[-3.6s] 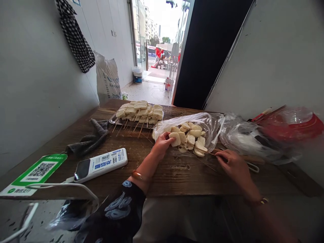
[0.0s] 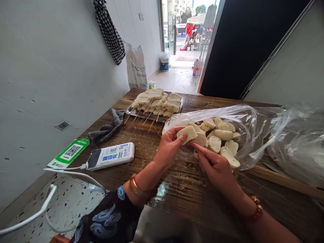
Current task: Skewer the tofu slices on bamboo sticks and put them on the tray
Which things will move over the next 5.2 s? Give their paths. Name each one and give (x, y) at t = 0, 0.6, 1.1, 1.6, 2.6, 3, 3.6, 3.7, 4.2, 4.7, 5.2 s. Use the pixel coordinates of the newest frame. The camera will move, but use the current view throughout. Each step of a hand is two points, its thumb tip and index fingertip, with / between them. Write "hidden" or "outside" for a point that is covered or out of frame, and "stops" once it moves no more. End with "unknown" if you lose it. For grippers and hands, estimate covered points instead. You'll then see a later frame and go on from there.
white tofu slice: (187, 134) (188, 135) (184, 141) (187, 143) (218, 128) (217, 128) (196, 143) (194, 145) stops
thin bamboo skewer: (195, 148) (195, 149) (196, 152) (198, 155) (220, 138) (219, 138) (202, 151) (199, 153) stops
white tofu slice: hidden hidden hidden hidden (197, 138) (197, 139) (180, 126) (178, 125) (178, 127) (182, 130) (185, 132)
left hand: (189, 135)/(187, 129) (188, 136)/(187, 126) (186, 138)/(194, 132) (189, 141)/(198, 136) (188, 132)/(189, 125) (194, 142)/(194, 133) (180, 126)/(181, 122) (178, 123)/(180, 123) (178, 125)/(180, 123) (184, 129)/(185, 126) (186, 132)/(187, 129)
right hand: (199, 155)/(192, 145) (197, 153)/(193, 148) (197, 157)/(193, 155) (197, 157)/(195, 156) (218, 137)/(214, 140) (219, 136)/(214, 139) (201, 153)/(197, 153) (199, 155)/(195, 155) stops

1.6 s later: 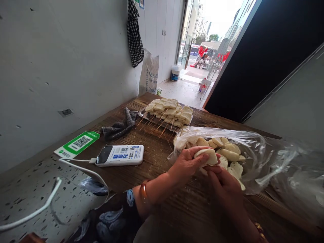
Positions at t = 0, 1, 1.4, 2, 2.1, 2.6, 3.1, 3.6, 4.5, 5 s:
white tofu slice: (207, 157) (231, 148) (231, 147) (209, 157) (206, 159) stops
thin bamboo skewer: (209, 169) (233, 158) (231, 157) (213, 167) (211, 168) (209, 167) stops
white tofu slice: hidden (210, 153) (207, 153) (199, 139) (197, 138) (198, 140) (200, 143) (203, 146) (199, 150) (197, 148)
left hand: (211, 155)/(216, 152) (204, 146)/(203, 139) (203, 156)/(204, 147) (199, 138)/(197, 135) (198, 136)/(197, 135) (198, 138)/(197, 136) (202, 142)/(201, 139) (205, 146)/(203, 142) (202, 146)/(205, 141) (200, 144)/(203, 138)
right hand: (209, 171)/(205, 170) (231, 156)/(226, 158) (232, 156)/(226, 157) (213, 168)/(208, 168) (211, 169)/(206, 169) (210, 170)/(205, 168) (211, 169)/(206, 170) (211, 168)/(206, 170) (208, 169)/(205, 172) (210, 170)/(205, 168)

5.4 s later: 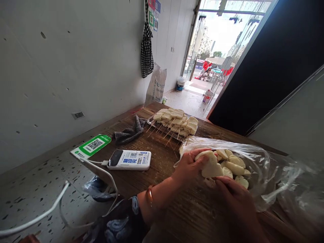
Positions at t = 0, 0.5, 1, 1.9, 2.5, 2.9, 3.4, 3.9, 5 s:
white tofu slice: (212, 171) (212, 172) (215, 169) (281, 163) (273, 164) (269, 163) (264, 161) (260, 161) (240, 160)
thin bamboo skewer: (215, 178) (218, 179) (220, 177) (278, 173) (271, 174) (267, 171) (263, 171) (260, 170) (242, 169)
white tofu slice: (207, 159) (208, 160) (213, 158) (287, 150) (276, 151) (270, 150) (265, 149) (261, 148) (237, 149)
white tofu slice: hidden hidden hidden hidden (204, 151) (205, 147) (207, 149) (216, 151) (216, 152)
left hand: (210, 156)/(213, 152) (214, 158)/(216, 154) (218, 155)/(217, 151) (225, 165)/(224, 156) (197, 150)/(199, 151) (201, 147)/(201, 144) (211, 168)/(212, 160) (218, 154)/(211, 147) (220, 157)/(213, 151)
right hand: (216, 181)/(212, 180) (216, 176)/(213, 184) (219, 176)/(216, 182) (285, 173)/(269, 170) (275, 173)/(261, 170) (270, 172)/(257, 168) (266, 171)/(253, 167) (264, 171)/(250, 168) (244, 170)/(235, 173)

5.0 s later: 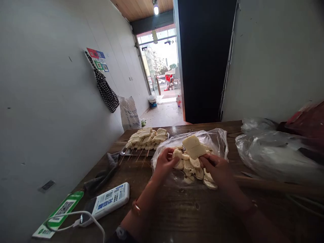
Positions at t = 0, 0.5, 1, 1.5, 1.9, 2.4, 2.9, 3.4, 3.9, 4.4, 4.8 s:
white tofu slice: (196, 151) (191, 161) (187, 170) (185, 171) (184, 171) (185, 169) (185, 172) (188, 169) (188, 169) (184, 171) (183, 171)
thin bamboo skewer: (200, 157) (194, 166) (191, 175) (188, 176) (188, 176) (188, 175) (188, 177) (191, 175) (190, 175) (187, 175) (187, 175)
white tofu slice: (191, 143) (185, 153) (180, 163) (178, 163) (178, 164) (180, 163) (180, 164) (184, 162) (185, 163) (181, 164) (179, 164)
white tofu slice: (177, 155) (168, 154) (169, 152) (168, 152) (170, 152) (173, 154) (172, 155) (175, 155) (177, 156) (174, 156) (173, 156)
left hand: (180, 157)/(176, 154) (167, 153)/(164, 151) (164, 151)/(164, 147) (163, 151)/(163, 148) (165, 152)/(164, 149) (169, 154)/(167, 152) (163, 152)/(164, 146) (167, 156)/(171, 149) (169, 155)/(173, 150) (168, 154)/(169, 148) (167, 153)/(170, 148)
right hand: (200, 157)/(199, 163) (194, 166)/(194, 171) (190, 175)/(190, 181) (187, 176)/(187, 182) (187, 176)/(187, 182) (186, 176)/(187, 181) (186, 178)/(188, 183) (188, 176)/(192, 183) (188, 176)/(192, 184) (186, 176)/(187, 182) (185, 174)/(188, 184)

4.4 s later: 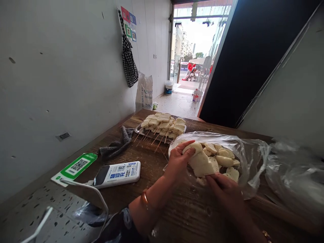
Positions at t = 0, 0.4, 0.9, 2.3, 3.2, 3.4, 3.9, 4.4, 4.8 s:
white tofu slice: (204, 169) (201, 169) (202, 169) (206, 164) (171, 127) (175, 123) stops
thin bamboo skewer: (208, 176) (206, 176) (207, 175) (210, 174) (166, 135) (169, 134) stops
white tofu slice: (198, 161) (196, 160) (197, 160) (199, 155) (173, 122) (177, 119) stops
white tofu slice: (193, 150) (191, 150) (192, 151) (192, 148) (175, 118) (178, 116) stops
thin bamboo skewer: hidden hidden hidden hidden hidden hidden (240, 221) (240, 221) (238, 174)
left hand: (196, 148)/(194, 141) (195, 147)/(194, 141) (198, 150)/(198, 145) (180, 140)/(187, 142) unknown
right hand: (206, 176)/(204, 182) (205, 174)/(204, 184) (206, 173)/(206, 183) (210, 176)/(209, 174) (170, 128)/(173, 134) (189, 132)/(190, 135) (260, 208)/(253, 203) (242, 202)/(238, 199) (240, 185)/(231, 178)

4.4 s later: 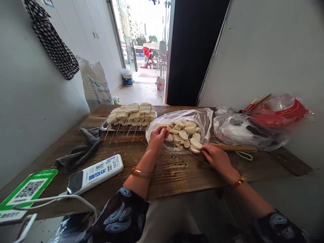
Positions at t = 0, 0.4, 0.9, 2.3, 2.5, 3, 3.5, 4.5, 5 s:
thin bamboo skewer: (202, 161) (197, 134) (179, 127) (173, 139) stops
left hand: (166, 129)/(167, 129) (168, 137)/(171, 135) (168, 138)/(168, 136) (161, 125)/(158, 124) (160, 124)/(157, 124) (161, 124)/(159, 124) (163, 125)/(161, 124) (170, 128)/(167, 126) (166, 125)/(168, 124)
right hand: (203, 152)/(201, 151) (199, 141)/(195, 139) (180, 130)/(176, 130) (175, 143)/(170, 140) (176, 144)/(170, 140) (176, 144)/(170, 140) (176, 144)/(170, 140) (175, 141)/(171, 138) (174, 142)/(172, 142)

